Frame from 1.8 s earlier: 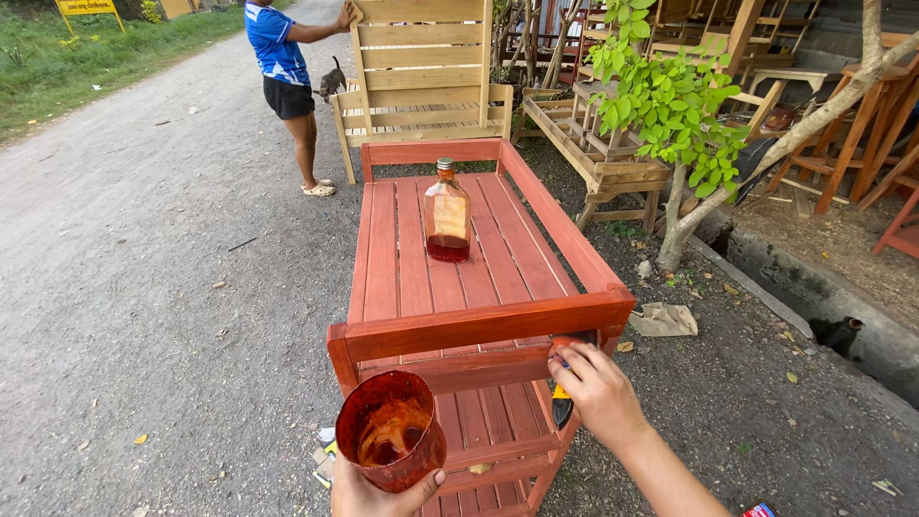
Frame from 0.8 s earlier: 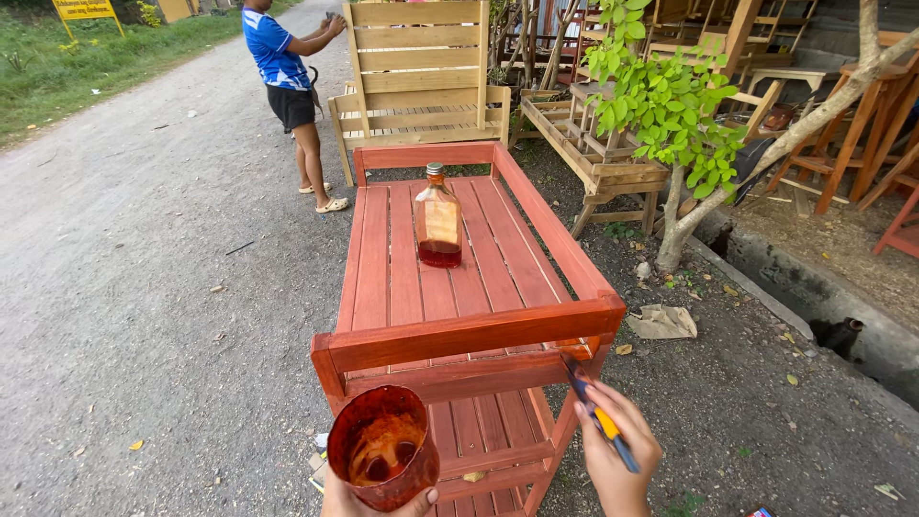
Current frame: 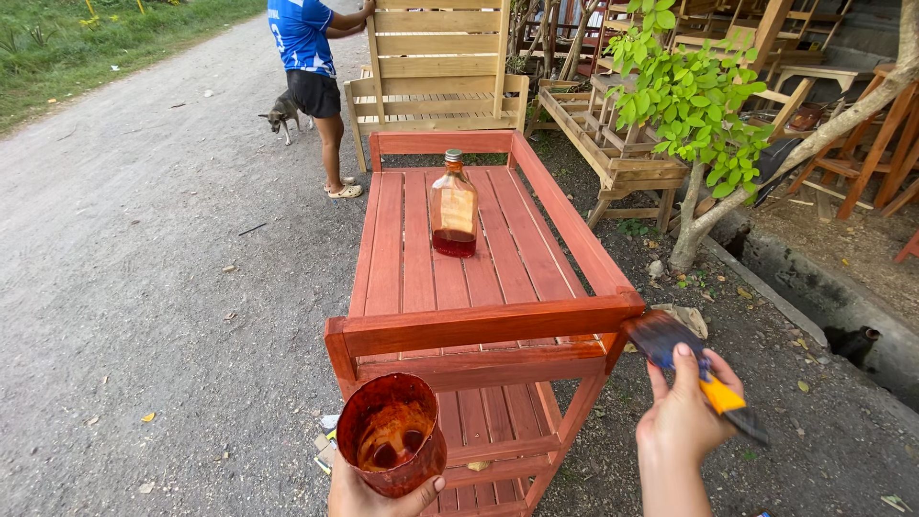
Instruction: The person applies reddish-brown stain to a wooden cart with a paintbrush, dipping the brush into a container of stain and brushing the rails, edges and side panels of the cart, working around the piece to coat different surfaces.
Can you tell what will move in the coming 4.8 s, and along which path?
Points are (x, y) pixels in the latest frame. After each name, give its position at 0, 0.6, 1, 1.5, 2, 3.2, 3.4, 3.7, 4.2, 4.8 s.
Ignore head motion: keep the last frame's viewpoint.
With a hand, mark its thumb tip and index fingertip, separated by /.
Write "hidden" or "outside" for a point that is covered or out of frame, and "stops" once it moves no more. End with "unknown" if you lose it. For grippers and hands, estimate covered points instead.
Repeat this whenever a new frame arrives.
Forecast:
red-stained plastic cup: (391, 434) (374, 443) (342, 456) (280, 471) (208, 498) (250, 488) (252, 488) (241, 480) (244, 469) (260, 464)
yellow and black handled paintbrush: (696, 376) (611, 422) (584, 426) (460, 447) (360, 471) (390, 399) (386, 390) (395, 320) (382, 427) (406, 416)
left hand: (440, 473)/(380, 399) (421, 481)/(364, 407) (387, 498)/(343, 418) (327, 511)/(288, 439) outside/(206, 462) (314, 499)/(237, 461) (314, 500)/(234, 465) (307, 491)/(233, 454) (305, 489)/(233, 444) (321, 488)/(249, 438)
right hand: (682, 356)/(707, 361) (595, 412)/(627, 399) (564, 409)/(594, 395) (442, 437)/(473, 412) (338, 465)/(360, 430) (372, 406)/(374, 375) (368, 399)/(368, 369) (374, 333)/(378, 300) (369, 433)/(368, 398) (389, 420)/(397, 388)

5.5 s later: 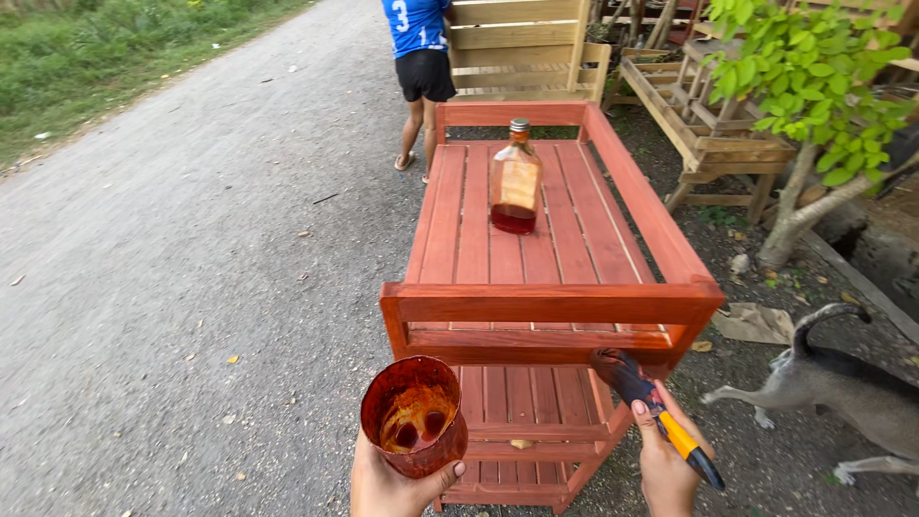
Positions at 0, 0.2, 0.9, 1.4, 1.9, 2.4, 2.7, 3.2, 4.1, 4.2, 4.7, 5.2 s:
red-stained plastic cup: (414, 416) (441, 418) (495, 364) (458, 386) (363, 403) (369, 406) (408, 404) (437, 400) (455, 404) (457, 405) (473, 403) (458, 402)
yellow and black handled paintbrush: (655, 412) (701, 425) (678, 425) (635, 431) (471, 434) (517, 421) (650, 449) (594, 438) (665, 443) (685, 437) (771, 413) (720, 440)
left hand: (460, 464)/(403, 389) (491, 465)/(433, 389) (531, 421)/(470, 351) (497, 440)/(437, 378) (410, 442)/(349, 402) (415, 449)/(352, 405) (452, 449)/(396, 400) (480, 449)/(425, 396) (498, 453)/(440, 395) (501, 455)/(441, 396) (517, 458)/(457, 394) (500, 454)/(440, 389)
right hand: (637, 405)/(657, 384) (682, 416)/(706, 399) (660, 409)/(694, 405) (616, 413)/(645, 403) (453, 426)/(472, 400) (501, 416)/(510, 392) (630, 432)/(654, 415) (575, 427)/(597, 406) (644, 433)/(667, 412) (664, 427)/(686, 410) (744, 400)/(780, 381) (699, 426)/(729, 412)

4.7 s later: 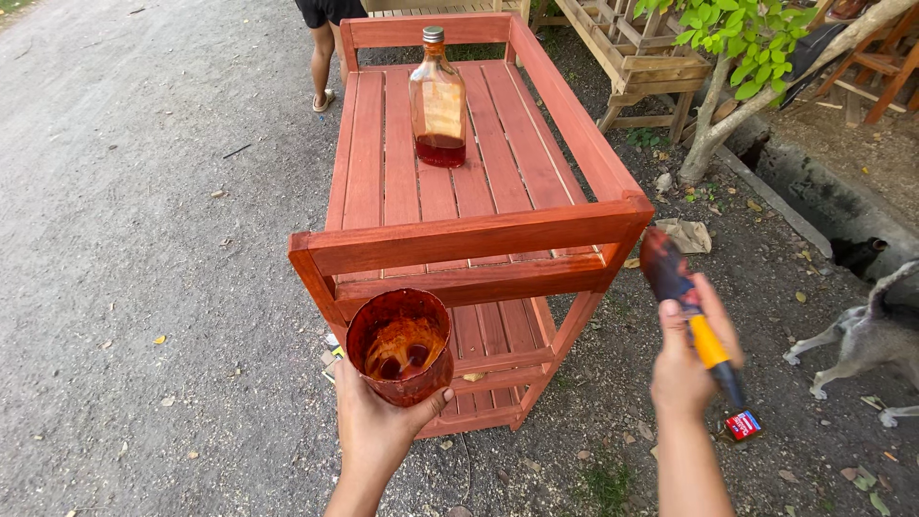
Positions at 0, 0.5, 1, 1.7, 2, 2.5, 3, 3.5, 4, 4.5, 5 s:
red-stained plastic cup: (399, 346) (382, 348) (270, 382) (230, 399) (282, 377) (276, 369) (255, 369) (318, 366) (189, 389) (114, 372) (99, 277)
yellow and black handled paintbrush: (691, 312) (646, 344) (478, 355) (392, 358) (547, 339) (438, 323) (434, 324) (579, 299) (330, 324) (266, 377) (169, 285)
left hand: (451, 394)/(381, 339) (433, 393)/(361, 337) (331, 413)/(261, 380) (299, 427)/(207, 401) (344, 411)/(266, 376) (338, 401)/(258, 371) (320, 396)/(243, 370) (378, 401)/(302, 363) (252, 417)/(170, 390) (174, 408)/(104, 372) (146, 312)/(80, 273)
right hand: (667, 303)/(699, 280) (627, 334)/(654, 317) (455, 344)/(481, 321) (373, 358)/(377, 330) (526, 332)/(541, 305) (433, 331)/(415, 301) (431, 334)/(411, 310) (571, 305)/(566, 273) (333, 330)/(305, 299) (259, 381)/(241, 347) (169, 295)/(151, 263)

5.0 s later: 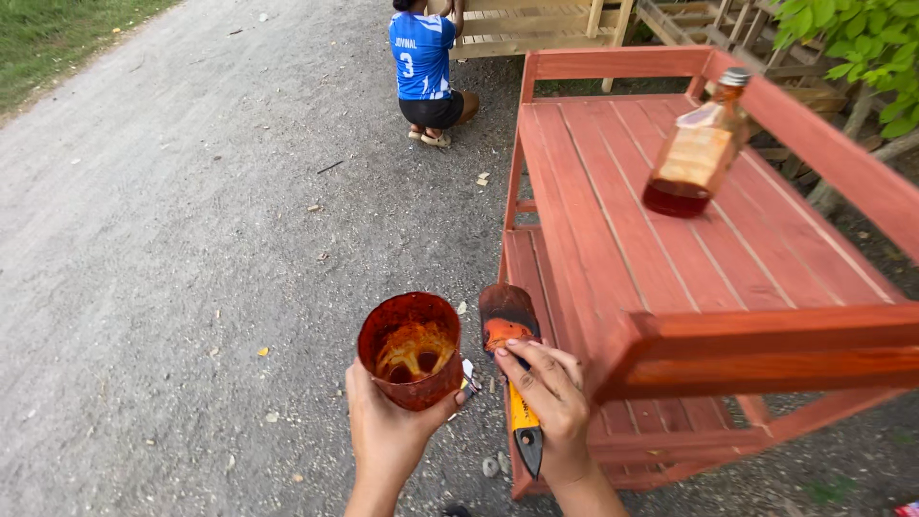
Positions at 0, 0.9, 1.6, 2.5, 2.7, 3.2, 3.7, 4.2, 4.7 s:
red-stained plastic cup: (411, 350) (511, 174) (611, 243) (642, 242) (623, 232) (608, 222) (611, 228) (607, 242) (604, 241)
yellow and black handled paintbrush: (517, 376) (548, 199) (548, 287) (678, 274) (662, 279) (634, 277) (692, 235) (673, 248) (649, 269)
glass bottle of stain with silver cap: (698, 149) (698, 149) (698, 149) (698, 149) (698, 149) (698, 149) (698, 149) (698, 149) (681, 175)
left hand: (462, 396)/(391, 345) (514, 204)/(500, 146) (558, 254)/(587, 204) (580, 238)/(630, 190) (563, 221)/(620, 180) (550, 200)/(614, 166) (552, 201)/(622, 168) (541, 213)/(614, 184) (627, 173)/(652, 133)
right hand: (508, 386)/(500, 350) (541, 195)/(558, 176) (551, 271)/(572, 276) (662, 262)/(742, 249) (645, 266)/(726, 250) (621, 270)/(669, 260) (674, 236)/(745, 208) (651, 249)/(719, 229) (636, 269)/(711, 238)

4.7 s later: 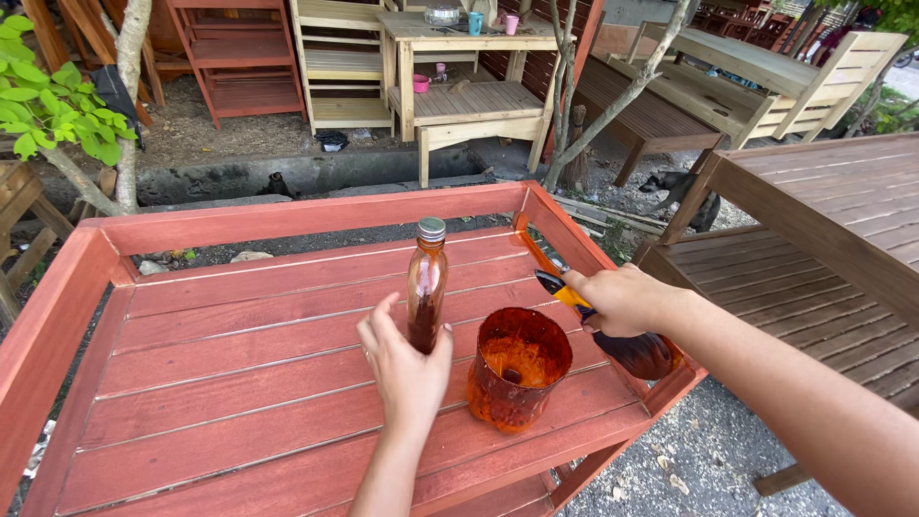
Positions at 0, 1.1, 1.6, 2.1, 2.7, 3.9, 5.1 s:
red-stained plastic cup: (517, 369) (517, 369) (526, 349) (467, 266) (445, 276) stops
yellow and black handled paintbrush: (600, 319) (564, 258) (558, 257) (500, 198) (533, 213) (527, 220) (525, 233)
glass bottle of stain with silver cap: (427, 290) (363, 280) (363, 299) stops
left hand: (444, 331)/(390, 297) (399, 314)/(318, 276) (538, 400)/(486, 326) (486, 295)/(428, 247) (529, 340)/(511, 310) (537, 293)/(530, 288) (519, 315)/(508, 300)
right hand: (590, 331)/(565, 276) (554, 269)/(550, 225) (549, 268)/(530, 222) (494, 211)/(476, 179) (527, 225)/(510, 188) (537, 231)/(523, 228) (534, 247)/(524, 248)

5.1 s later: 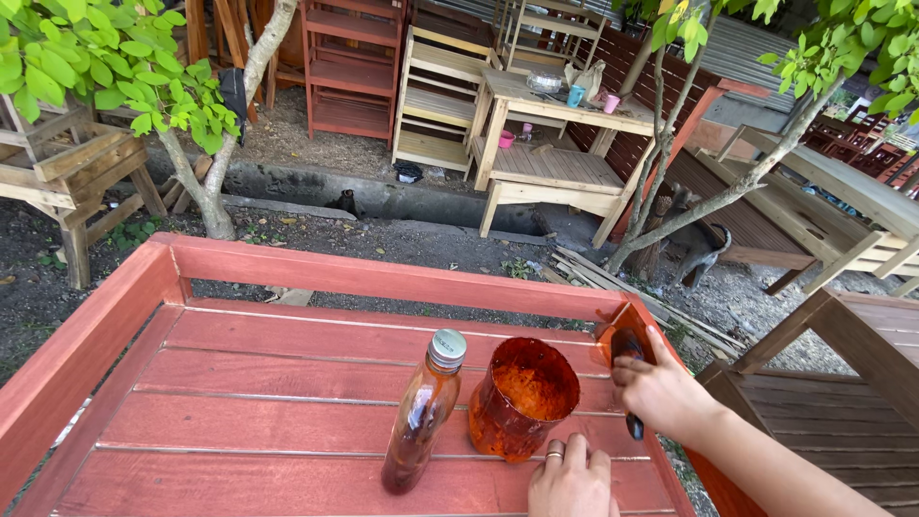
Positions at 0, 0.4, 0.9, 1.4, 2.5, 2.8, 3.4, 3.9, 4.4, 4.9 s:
yellow and black handled paintbrush: (629, 376) (643, 359) (702, 468) outside outside outside outside outside outside outside
left hand: (609, 496)/(596, 467) (607, 503)/(595, 473) (609, 505)/(601, 479) outside outside outside outside outside outside outside
right hand: (638, 400)/(623, 393) (659, 380)/(631, 368) (723, 503)/(688, 483) outside outside outside outside outside outside outside

